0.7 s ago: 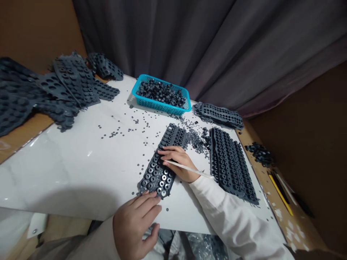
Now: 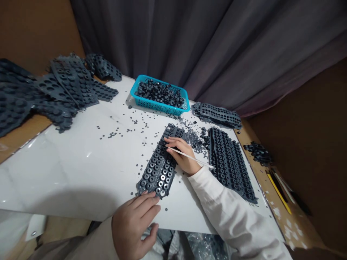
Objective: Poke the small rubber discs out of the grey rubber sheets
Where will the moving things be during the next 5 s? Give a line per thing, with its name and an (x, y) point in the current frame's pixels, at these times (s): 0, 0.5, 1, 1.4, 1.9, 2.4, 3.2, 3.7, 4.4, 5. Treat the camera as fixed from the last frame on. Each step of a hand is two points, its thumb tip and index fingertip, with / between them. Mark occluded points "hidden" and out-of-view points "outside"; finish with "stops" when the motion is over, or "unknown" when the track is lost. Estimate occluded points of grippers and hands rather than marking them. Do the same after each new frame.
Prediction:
white tweezer-like poking tool: (191, 157) (191, 156) (191, 153) (190, 155) (190, 154) (190, 149) (190, 146) (186, 146) (190, 141) (193, 138)
right hand: (168, 149)/(166, 148) (166, 152)/(165, 152) (171, 141)/(168, 140) (168, 149)/(166, 148) (168, 148)/(166, 147) (172, 139)/(169, 138) (174, 135)/(172, 133) (169, 140)/(167, 139) (171, 135)/(170, 136) (176, 130)/(174, 130)

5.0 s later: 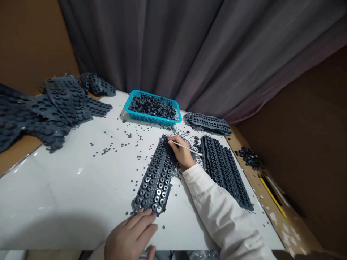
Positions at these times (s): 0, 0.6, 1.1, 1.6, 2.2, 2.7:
white tweezer-like poking tool: (187, 148) (185, 148) (194, 142) (208, 163) (218, 169) (207, 173)
grey rubber sheet: (158, 176) (157, 176) (158, 176) (162, 170) (195, 147) (213, 123)
left hand: (147, 236)/(159, 228) (146, 235)/(158, 229) (146, 233)/(158, 228) (148, 212)/(160, 208) (191, 134)/(189, 134) (254, 80)/(224, 76)
right hand: (169, 141)/(168, 141) (166, 144)/(165, 145) (180, 132)/(178, 133) (188, 156)/(187, 160) (196, 157)/(193, 160) (194, 157)/(195, 159)

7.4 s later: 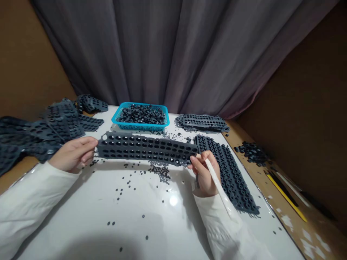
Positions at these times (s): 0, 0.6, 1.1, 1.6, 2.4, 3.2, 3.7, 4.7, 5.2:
white tweezer-like poking tool: (218, 186) (214, 188) (201, 183) (209, 147) (179, 129) (177, 128) (192, 136) (201, 215) (295, 222)
grey rubber sheet: (146, 149) (147, 157) (153, 170) (139, 150) (150, 172) (148, 171) (147, 173) (157, 168) (235, 167)
left hand: (100, 142)/(94, 148) (96, 142)/(94, 146) (107, 155)/(106, 156) (130, 156)/(140, 138) (146, 166)/(150, 153) (146, 150)/(148, 141) (146, 142)/(149, 140) (157, 132)/(157, 117) (236, 132)/(231, 123)
right hand: (192, 157)/(203, 160) (189, 159)/(200, 162) (177, 155)/(188, 157) (144, 118)/(161, 110) (155, 124)/(158, 128) (157, 130)/(161, 129) (174, 121)/(171, 127) (161, 220)/(162, 171) (262, 195)/(275, 206)

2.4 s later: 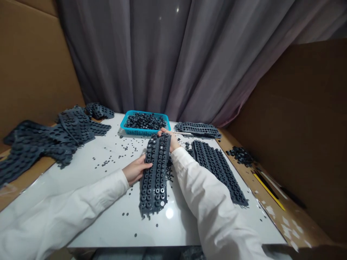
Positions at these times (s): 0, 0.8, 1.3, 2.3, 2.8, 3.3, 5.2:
white tweezer-like poking tool: (181, 134) (179, 133) (192, 139) (203, 193) (272, 205) (248, 202) hidden
grey rubber sheet: (155, 172) (153, 171) (152, 174) (165, 165) (227, 166) (217, 170) (217, 170)
grey rubber sheet: (76, 126) (76, 126) (76, 126) (76, 126) (76, 126) (76, 126) (151, 177)
left hand: (155, 164)/(156, 154) (154, 151)/(154, 144) (153, 145)/(155, 143) (170, 133)/(167, 123) (226, 136)/(222, 129) (171, 142)/(170, 140) (145, 175)/(143, 172)
right hand: (161, 129)/(163, 133) (163, 135)/(166, 133) (178, 127)/(174, 132) (175, 196)/(172, 164) (248, 186)/(259, 194) (247, 190)/(257, 196) (167, 137)/(162, 142)

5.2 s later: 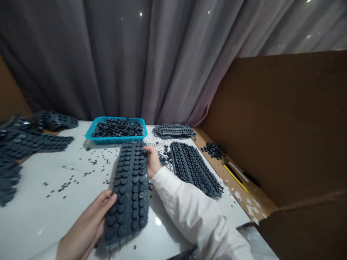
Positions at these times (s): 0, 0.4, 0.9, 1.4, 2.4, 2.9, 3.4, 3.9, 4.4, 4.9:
white tweezer-like poking tool: hidden (138, 154) (162, 184) (167, 214) (166, 239) (170, 224) (168, 221) (163, 239) (167, 210) (162, 220)
grey rubber sheet: (129, 189) (127, 185) (123, 184) (121, 184) (122, 184) (116, 185) stops
left hand: (116, 191)/(115, 188) (124, 210)/(115, 184) outside/(143, 253) outside/(144, 235) outside/(144, 233) unknown
right hand: (141, 144)/(136, 150) (127, 149)/(134, 149) (139, 176)/(133, 173) (145, 209)/(139, 205) (150, 208)/(144, 206) (145, 212)/(140, 214) (148, 203)/(142, 206) (143, 213)/(137, 214) (143, 203)/(140, 206) (146, 193)/(141, 192)

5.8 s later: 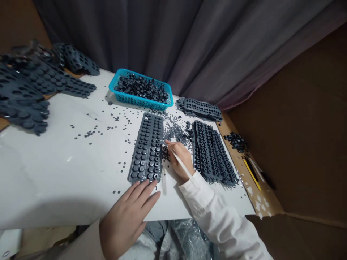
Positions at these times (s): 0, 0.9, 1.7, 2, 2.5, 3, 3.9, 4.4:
white tweezer-like poking tool: (185, 169) (186, 154) (184, 146) (181, 151) (174, 152) (179, 143) (183, 136) (188, 137)
left hand: (140, 212)/(160, 193) (140, 212)/(161, 193) (142, 218)/(154, 198) (143, 217)/(155, 198) (143, 215)/(155, 197) (141, 216)/(155, 197) (139, 216)/(155, 197) (141, 184)/(153, 173)
right hand: (170, 150)/(165, 152) (170, 141)/(167, 142) (164, 140)/(163, 142) (164, 141)/(162, 141) (166, 135)/(162, 136) (163, 135)/(162, 137) (164, 132)/(164, 134) (168, 131)/(167, 133)

